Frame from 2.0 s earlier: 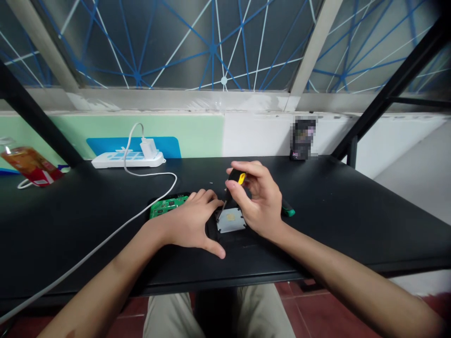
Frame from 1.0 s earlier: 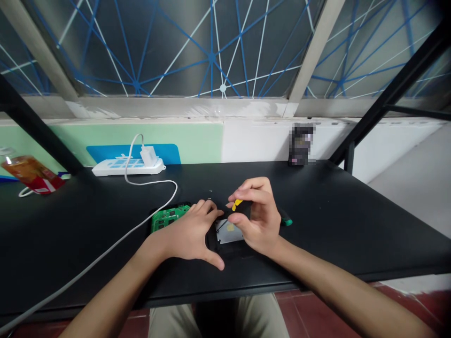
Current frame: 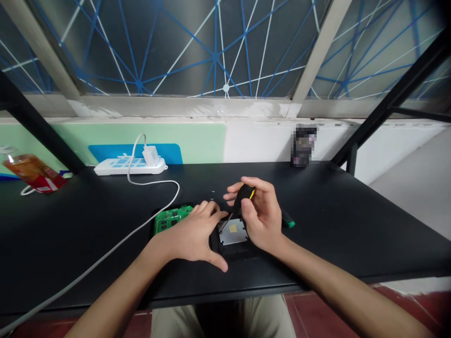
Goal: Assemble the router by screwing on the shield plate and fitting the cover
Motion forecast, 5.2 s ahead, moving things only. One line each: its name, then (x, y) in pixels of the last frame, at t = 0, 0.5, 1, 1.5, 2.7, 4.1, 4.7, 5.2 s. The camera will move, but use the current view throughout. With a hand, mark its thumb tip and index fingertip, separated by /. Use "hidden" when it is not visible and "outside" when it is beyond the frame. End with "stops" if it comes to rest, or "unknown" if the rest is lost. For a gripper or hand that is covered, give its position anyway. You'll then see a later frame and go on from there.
yellow and black screwdriver: (237, 205) (236, 203) (250, 188) (253, 182) (263, 178) (264, 194) stops
silver metal shield plate with yellow pad: (233, 231) (233, 231) (233, 231) (233, 231) (233, 231) (230, 229) (229, 229) (230, 222)
left hand: (232, 272)/(232, 219) (231, 272)/(233, 216) (231, 273)/(230, 213) (237, 263)/(228, 219) (233, 236)/(232, 207) (223, 266)/(225, 215) (223, 266)/(226, 215) (225, 268)/(226, 207)
right hand: (242, 201)/(243, 181) (231, 203)/(240, 184) (251, 179)/(262, 165) (256, 172)/(266, 161) (258, 169)/(260, 155) (229, 216)/(231, 215) (235, 245)/(229, 220) (236, 235)/(231, 213)

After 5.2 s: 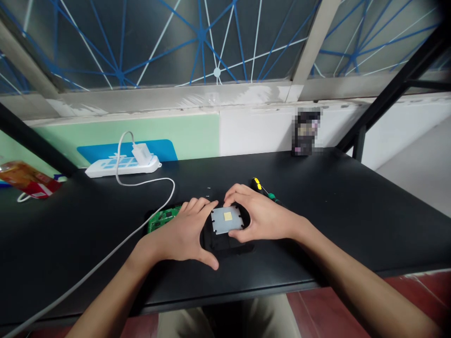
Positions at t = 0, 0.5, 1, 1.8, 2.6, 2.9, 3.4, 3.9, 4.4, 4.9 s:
silver metal shield plate with yellow pad: (227, 220) (226, 207) (222, 208) (220, 201) (218, 199) (218, 200) (217, 208) (214, 199) (222, 210) (216, 199)
left hand: (222, 269)/(223, 204) (222, 227)/(219, 191) (219, 219)/(220, 198) (216, 213)/(217, 189) (213, 211)/(215, 189) (212, 211)/(214, 188) (216, 217)/(218, 199) (219, 212)/(215, 186) (230, 225)/(228, 194) (220, 214)/(214, 189)
right hand: (233, 234)/(227, 211) (229, 220)/(227, 199) (225, 222)/(222, 198) (226, 220)/(222, 187) (226, 214)/(222, 185) (226, 216)/(222, 188) (220, 226)/(214, 196) (222, 219)/(214, 192) (217, 230)/(215, 198) (222, 214)/(219, 187)

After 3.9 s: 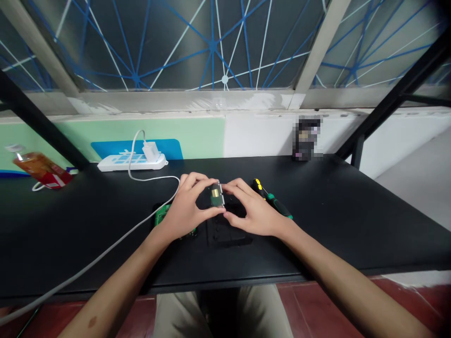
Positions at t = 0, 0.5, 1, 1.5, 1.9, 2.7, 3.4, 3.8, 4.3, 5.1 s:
silver metal shield plate with yellow pad: (217, 195) (225, 205) (219, 196) (222, 194) (223, 192) (222, 195) (217, 193) (225, 199) (221, 202) (228, 219)
left hand: (221, 207)/(219, 183) (231, 219)/(231, 190) (222, 209)/(218, 185) (218, 206)/(215, 184) (219, 204)/(214, 183) (217, 206)/(215, 185) (224, 206)/(218, 182) (232, 216)/(224, 188) (224, 216)/(221, 192) (230, 233)/(227, 215)
right hand: (224, 214)/(218, 189) (219, 223)/(218, 194) (224, 209)/(223, 185) (228, 206)/(226, 182) (228, 206)/(227, 180) (226, 212)/(226, 184) (223, 224)/(221, 181) (220, 220)/(219, 189) (229, 220)/(225, 196) (238, 232)/(233, 208)

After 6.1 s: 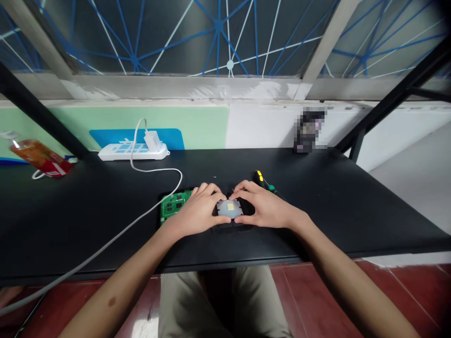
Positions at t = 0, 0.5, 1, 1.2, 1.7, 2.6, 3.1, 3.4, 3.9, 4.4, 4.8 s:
yellow and black screwdriver: (262, 181) (261, 180) (262, 183) (262, 184) (258, 165) (238, 172) (239, 172) (256, 170) (258, 176) stops
left hand: (229, 220)/(227, 205) (229, 221)/(227, 204) (219, 187)/(218, 187) (213, 183)/(214, 186) (223, 219)/(222, 203) (224, 220)/(224, 212) (225, 218)/(223, 212) (225, 217)/(224, 213) (228, 213)/(226, 212) (232, 213)/(232, 208) (232, 213)/(233, 209)
right hand: (237, 222)/(230, 202) (250, 178)/(252, 172) (251, 179)/(256, 172) (251, 181)/(253, 172) (258, 156)/(257, 143) (240, 170)/(245, 152) (241, 170)/(247, 154) (267, 160)/(274, 149) (264, 162)/(266, 155) stops

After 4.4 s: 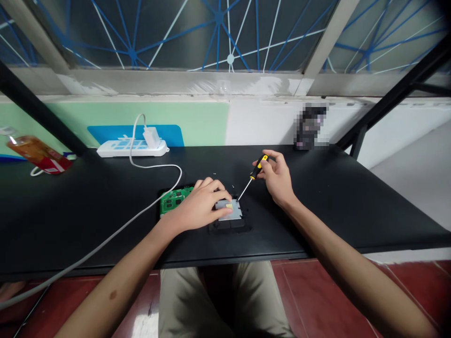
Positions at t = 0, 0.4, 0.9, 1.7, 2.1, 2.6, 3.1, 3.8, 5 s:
left hand: (231, 210)/(232, 205) (231, 210)/(233, 205) (231, 210)/(232, 205) (234, 214)/(237, 204) (235, 213)/(238, 205) (233, 211)/(236, 204) (234, 211)/(237, 204) (235, 222)/(232, 203) (233, 241)/(230, 201)
right hand: (261, 160)/(263, 154) (262, 160)/(264, 153) (260, 161)/(262, 154) (261, 160)/(265, 155) (262, 160)/(265, 155) (262, 159)/(268, 152) (264, 161)/(270, 150) (251, 172)/(256, 149) (253, 177)/(253, 153)

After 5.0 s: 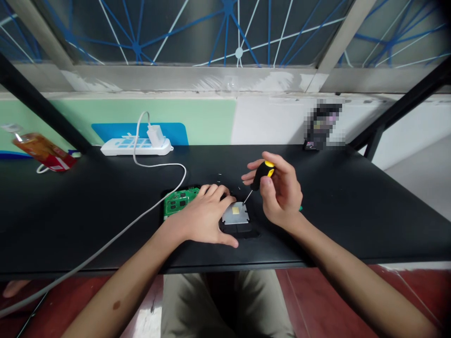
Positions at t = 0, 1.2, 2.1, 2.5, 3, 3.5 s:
right hand: (264, 181)/(265, 155) (274, 178)/(266, 155) (276, 177)/(268, 155) (253, 179)/(264, 156) (268, 176)/(274, 146) (265, 180)/(263, 163)

